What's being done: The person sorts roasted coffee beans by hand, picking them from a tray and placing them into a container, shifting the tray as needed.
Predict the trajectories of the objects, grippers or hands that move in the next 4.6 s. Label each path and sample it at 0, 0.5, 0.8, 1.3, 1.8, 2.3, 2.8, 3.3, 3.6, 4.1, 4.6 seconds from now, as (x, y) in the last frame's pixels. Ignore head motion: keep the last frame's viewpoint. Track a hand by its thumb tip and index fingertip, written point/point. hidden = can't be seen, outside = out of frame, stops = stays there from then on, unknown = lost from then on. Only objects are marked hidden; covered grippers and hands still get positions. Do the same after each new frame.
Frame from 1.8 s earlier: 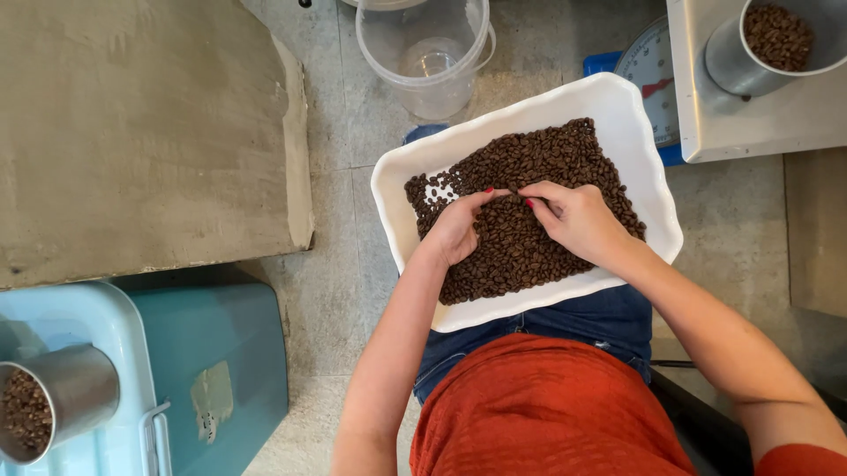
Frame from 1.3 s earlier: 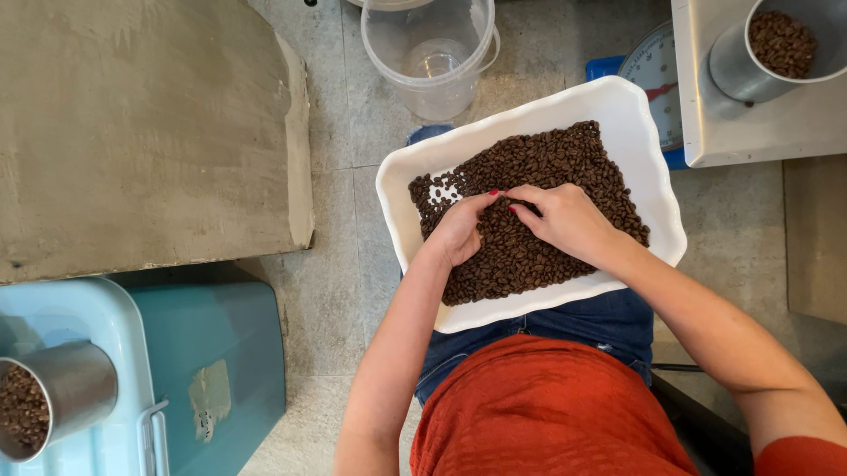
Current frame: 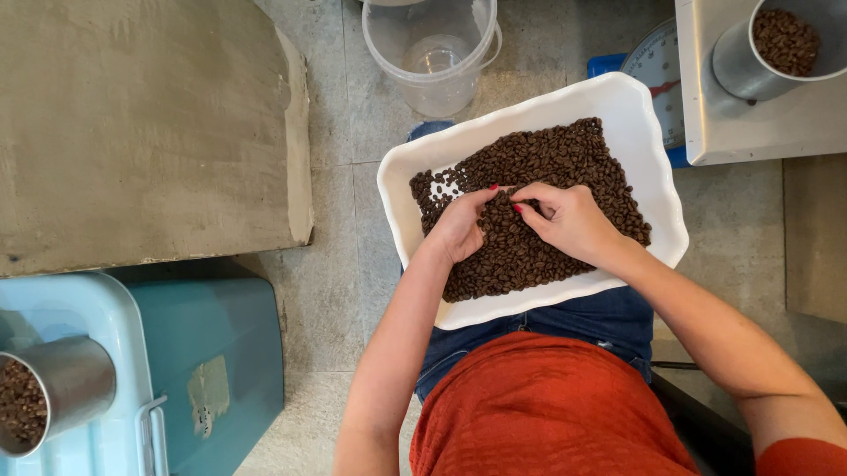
handful of roasted coffee beans: (500, 216) (500, 215) (500, 217) (499, 219) (499, 218) (499, 219) (499, 220) (499, 219) (498, 217) (487, 197) hidden
left hand: (500, 187)/(504, 191) (498, 186)/(504, 190) (492, 189)/(505, 192) (493, 189)/(505, 195) (495, 190)/(500, 197) (497, 190)/(500, 199) (494, 191)/(498, 200) (493, 195)/(505, 200) (491, 195)/(506, 197) (473, 175)/(491, 175) (473, 190)/(491, 194)
right hand: (529, 204)/(516, 201) (538, 200)/(528, 196) (565, 211)/(558, 232) (546, 239)/(531, 238) (543, 233)/(530, 228) (539, 231)/(529, 230) (547, 239)/(541, 258) (545, 242)/(531, 244) (518, 254)/(503, 247) (579, 183)/(569, 172) (540, 241)/(523, 236)

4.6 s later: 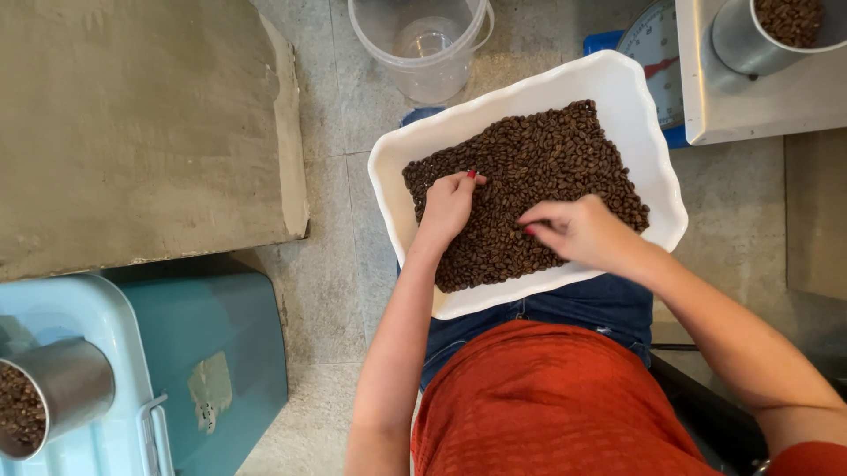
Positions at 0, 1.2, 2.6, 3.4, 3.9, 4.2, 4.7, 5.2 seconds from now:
left hand: (467, 178)/(486, 181) (482, 200)/(487, 206) (485, 193)/(486, 196) (490, 172)/(484, 171) (483, 168)/(477, 167) (478, 175)/(490, 166) (473, 178)/(489, 173) (471, 182)/(487, 177)
right hand: (536, 228)/(519, 223) (533, 221)/(528, 236) (510, 240)/(500, 242) (534, 162)/(518, 161) (527, 158)/(526, 160) (556, 159)/(548, 170) (513, 176)/(498, 176) (501, 175)/(491, 178)

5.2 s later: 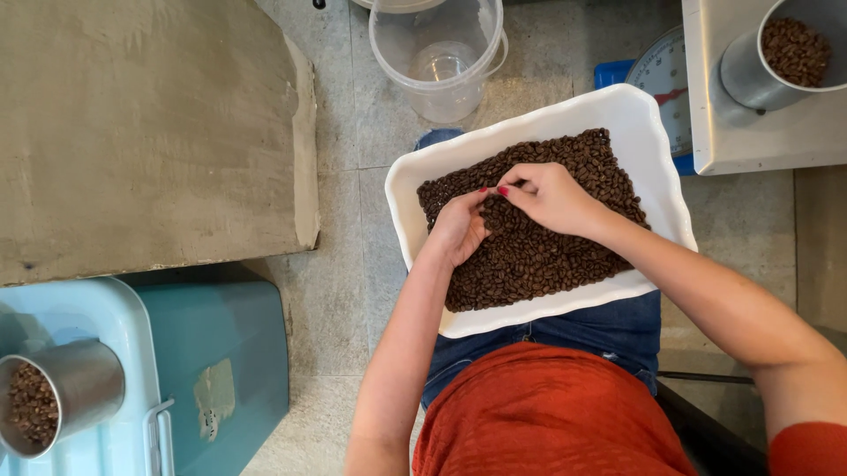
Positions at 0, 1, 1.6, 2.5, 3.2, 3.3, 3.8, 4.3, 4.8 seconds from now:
left hand: (480, 194)/(495, 190) (486, 197)/(507, 197) stops
right hand: (509, 187)/(499, 190) (598, 165)/(591, 162) (553, 202)/(538, 203) (559, 221)/(545, 213) (574, 199)/(562, 209) (581, 197)/(576, 208) (560, 215)/(546, 209) (551, 209)/(545, 207) (588, 202)/(582, 217)

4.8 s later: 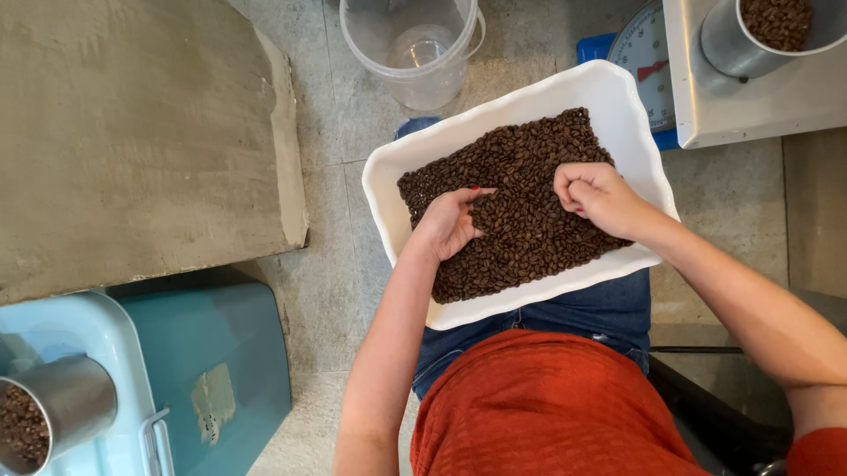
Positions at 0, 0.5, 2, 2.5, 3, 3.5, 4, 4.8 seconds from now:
left hand: (475, 190)/(497, 190) (475, 190)/(495, 191) (455, 201)/(460, 183) (463, 210)/(429, 191) (430, 190)/(440, 195) stops
right hand: (576, 190)/(571, 205) (543, 237)/(527, 238) unknown

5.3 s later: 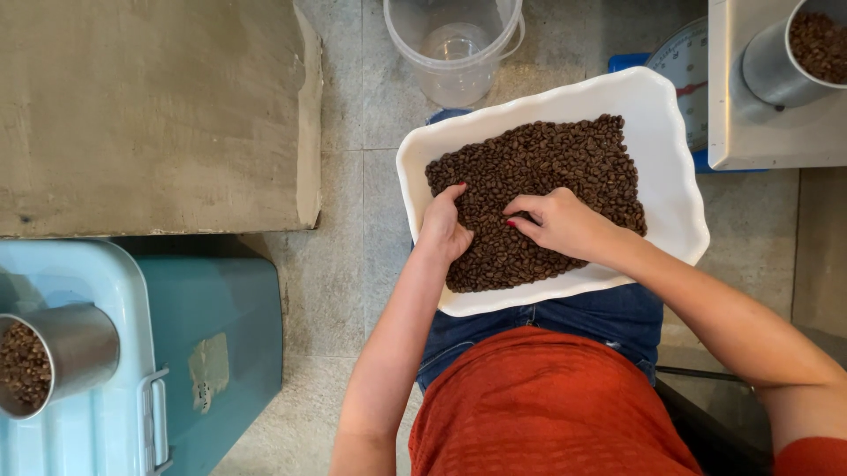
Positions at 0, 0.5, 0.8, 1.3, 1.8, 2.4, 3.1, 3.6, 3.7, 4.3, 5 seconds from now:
left hand: (462, 179)/(465, 188) (464, 183)/(468, 191) (465, 182)/(471, 190) (466, 180)/(473, 189) (467, 182)/(475, 188) (466, 181)/(473, 188) (428, 197)/(438, 199) (418, 256)/(420, 247) (429, 261)/(417, 249) (448, 245)/(417, 228) (420, 230)/(432, 218)
right hand: (517, 219)/(506, 215) (530, 188)/(524, 199) (522, 209)/(509, 219) (535, 198)/(516, 193) (524, 211)/(512, 208) (535, 193)/(521, 202) (471, 215)/(471, 214) (468, 220)/(464, 232) (465, 221)/(463, 235) (494, 231)/(474, 204) (460, 243)/(442, 235)

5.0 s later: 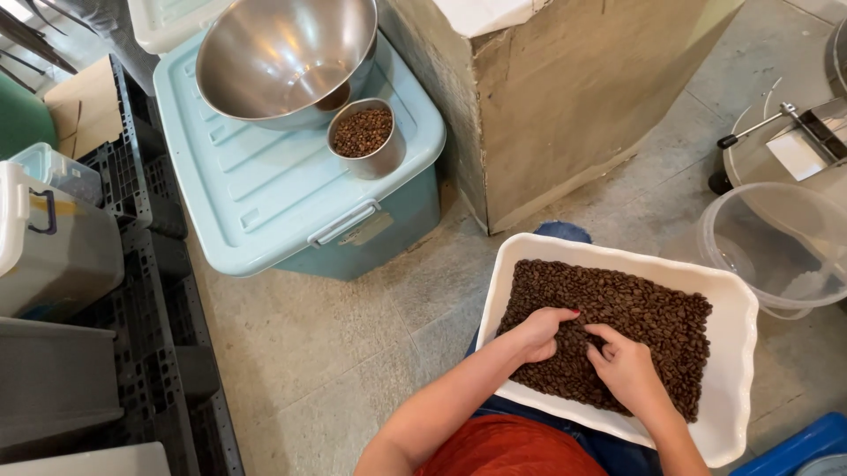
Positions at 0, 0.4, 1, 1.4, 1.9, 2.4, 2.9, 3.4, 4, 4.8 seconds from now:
left hand: (572, 315)/(586, 319) (578, 314)/(587, 322) (652, 326)/(624, 329) (682, 345)/(645, 343) (686, 368)/(659, 366) (725, 394)/(683, 386) (749, 389)/(703, 377) (704, 380)/(687, 379) (681, 372)/(693, 388) (685, 375)/(708, 392)
right hand: (594, 355)/(588, 336) (661, 366)/(657, 347) (682, 404)/(666, 390) (668, 380)/(662, 366) (714, 399)/(707, 394) (746, 462)/(730, 450) (711, 423)/(708, 405) (722, 422)/(714, 411) (719, 436)/(701, 424) (711, 434)/(696, 429)

